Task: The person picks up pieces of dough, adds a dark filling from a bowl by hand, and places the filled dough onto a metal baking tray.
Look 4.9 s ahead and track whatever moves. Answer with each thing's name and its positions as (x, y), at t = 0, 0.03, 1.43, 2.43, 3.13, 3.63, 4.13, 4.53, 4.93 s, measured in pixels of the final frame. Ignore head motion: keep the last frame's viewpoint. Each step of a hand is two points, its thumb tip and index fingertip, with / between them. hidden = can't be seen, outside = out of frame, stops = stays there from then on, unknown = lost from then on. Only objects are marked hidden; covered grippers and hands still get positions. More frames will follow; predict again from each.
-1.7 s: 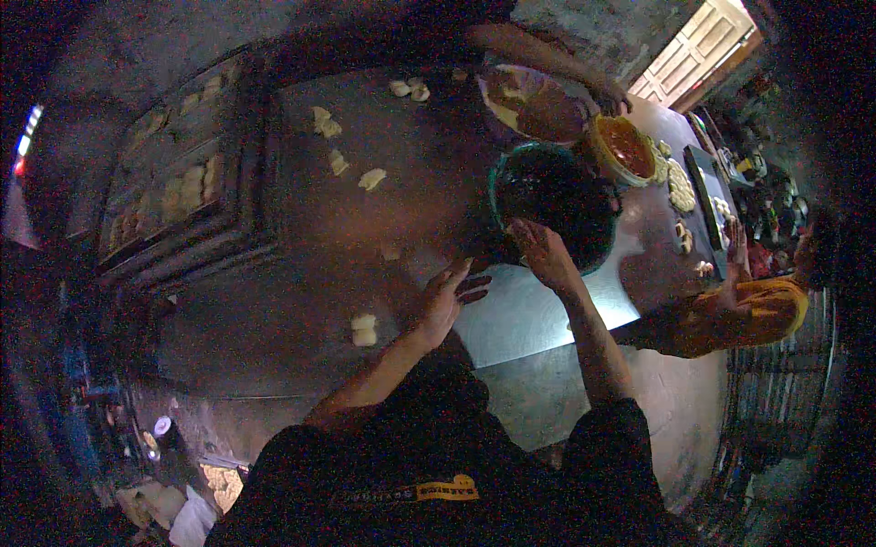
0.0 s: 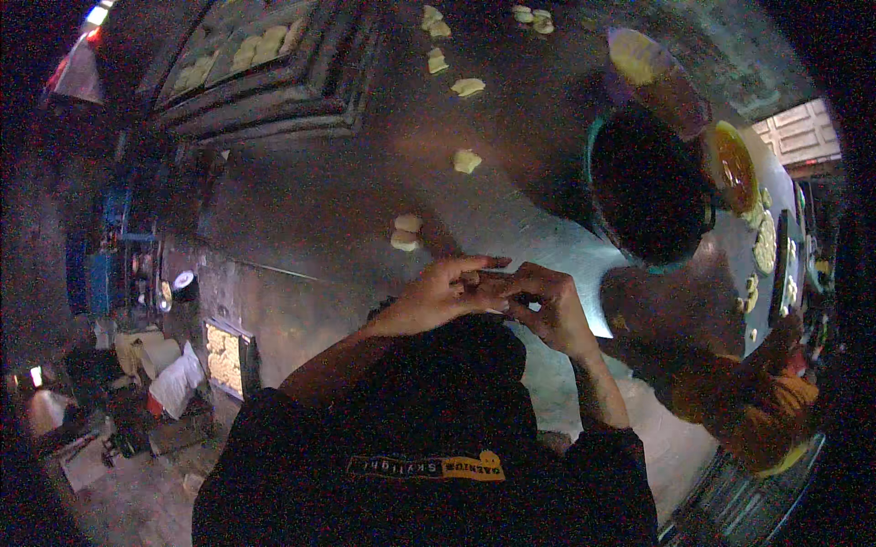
dough piece with dark filling: (495, 290) (496, 292) (434, 263) outside outside stops
pair of shaped dough buns: (407, 232) (407, 232) hidden outside (264, 7) stops
pale dough piece: (467, 161) (467, 161) (467, 161) (467, 161) (467, 161) (459, 180) (578, 276) (557, 334) (729, 149)
left hand: (492, 297)/(501, 266) (498, 309)/(506, 273) (421, 273)/(415, 248) (286, 254)/(294, 241) (304, 226)/(315, 210) (425, 201)/(430, 183) (569, 330)/(599, 281) (588, 358)/(617, 323) (577, 292)/(561, 188)
right hand: (501, 304)/(497, 290) (500, 307)/(497, 293) (446, 248)/(442, 228) outside (413, 50)/(408, 24) (472, 185)/(479, 157) (557, 292)/(570, 282) (558, 328)/(549, 313) (713, 151)/(719, 153)

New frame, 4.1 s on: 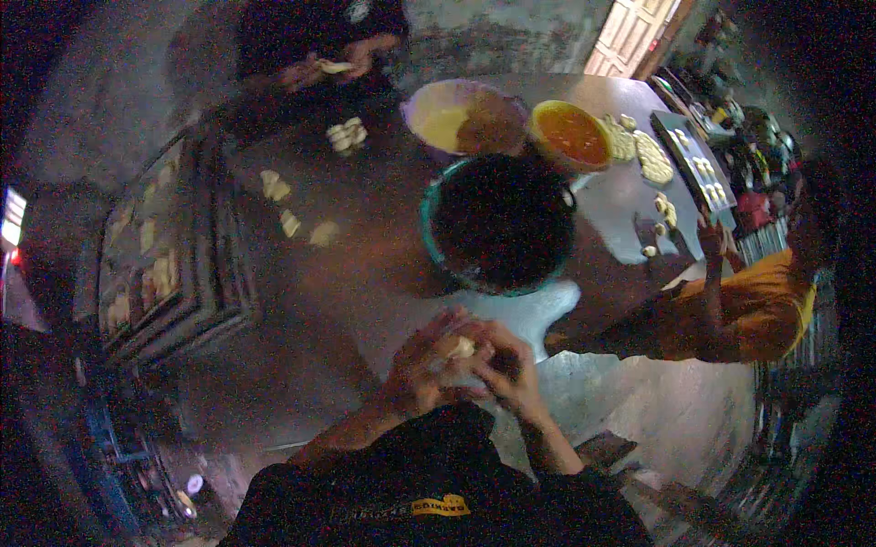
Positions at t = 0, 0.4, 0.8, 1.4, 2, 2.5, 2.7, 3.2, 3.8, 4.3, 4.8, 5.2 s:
pale dough piece: (461, 349) (464, 404) (552, 126) (551, 126) (349, 336) (350, 408) (339, 408) (352, 392) (356, 397) (341, 383) stops
pale dough piece: (324, 234) (324, 234) (324, 234) (324, 234) (324, 234) (324, 234) (324, 234) (324, 234) (324, 234) (324, 234) (328, 236) (313, 403)
left hand: (482, 390)/(479, 342) (519, 397)/(528, 355) (481, 353)/(418, 286) (404, 362)/(375, 329) (340, 363)/(340, 347) (340, 397)/(345, 379) (340, 416)/(338, 397) (341, 381)/(355, 372) (366, 389)/(368, 374) (294, 386)/(296, 369) (273, 414)/(275, 392) (314, 395)/(304, 372)
right hand: (467, 363)/(471, 349) (479, 390)/(467, 383) (543, 139)/(551, 134) (538, 99)/(544, 93) (350, 360)/(348, 345) (362, 424)/(356, 405) (360, 412)/(360, 399) (374, 395)/(360, 380) (388, 403)/(368, 389) (371, 394)/(353, 373) (339, 268)/(332, 249) (333, 385)/(318, 369)

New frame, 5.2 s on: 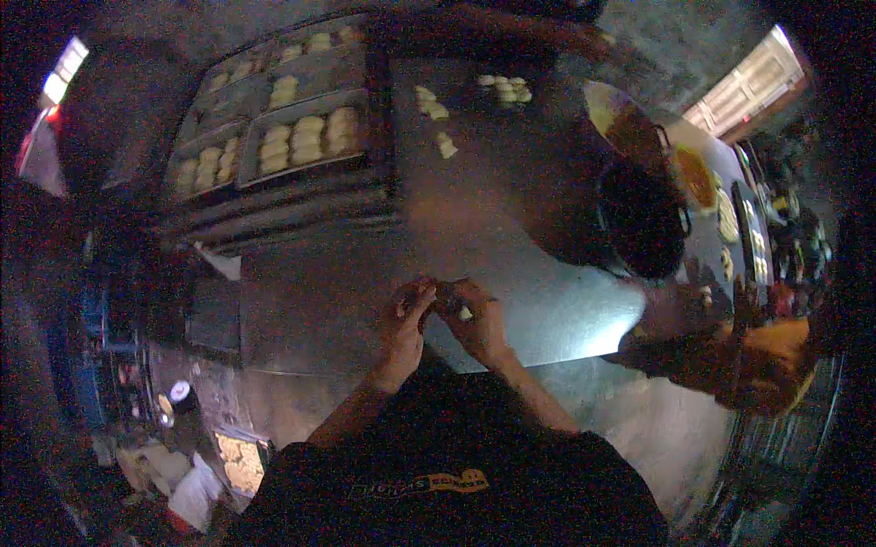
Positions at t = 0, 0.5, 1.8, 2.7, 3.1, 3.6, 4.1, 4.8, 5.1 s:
pale dough piece: (461, 309) hidden (573, 112) (451, 272) (459, 304) (498, 297) (526, 318) (461, 290) (454, 291)
left hand: (433, 311)/(427, 285) (557, 359)/(582, 343) (443, 326)/(434, 307) (440, 304)/(441, 284) (453, 312)/(455, 298) (489, 310)/(485, 303) (512, 323)/(501, 309) (440, 324)/(437, 296) (385, 314)/(386, 302)
right hand: (444, 308)/(439, 287) (542, 355)/(542, 345) (572, 126)/(574, 129) (462, 278)/(460, 263) (479, 325)/(465, 300) (512, 293)/(517, 286) (526, 332)/(520, 319) (465, 302)/(452, 287) (460, 304)/(451, 286)

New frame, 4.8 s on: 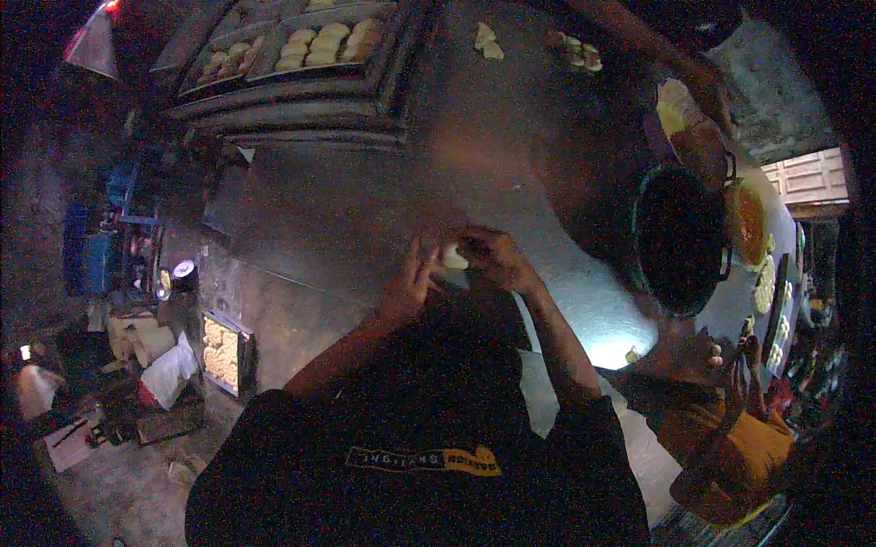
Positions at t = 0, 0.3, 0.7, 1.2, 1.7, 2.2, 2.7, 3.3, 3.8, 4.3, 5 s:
pale dough piece: (493, 51) (493, 51) (493, 51) (491, 77) (515, 292) (605, 362) (644, 408) (745, 204) (736, 196) (571, 286) (436, 268)
small dough piece: (482, 42) (482, 42) (482, 42) (490, 143) (491, 292) (505, 237) (517, 188) stops
left hand: (431, 274)/(436, 244) (380, 245)/(387, 232) (338, 251)/(337, 232) (318, 255)/(325, 242) (499, 313)/(519, 278) (517, 217)/(527, 189) (567, 402)/(600, 381) (576, 326)/(551, 222) (493, 284)/(481, 239) (525, 269)/(535, 250) (464, 284)/(481, 262)
right hand: (463, 261)/(454, 240) (457, 261)/(454, 239) (513, 128)/(516, 117) (515, 139)/(520, 129) (516, 310)/(519, 295) (566, 354)/(581, 341) (551, 376)/(566, 360) (731, 202)/(734, 201) (728, 189)/(732, 173) (578, 261)/(554, 250) (471, 306)/(462, 280)

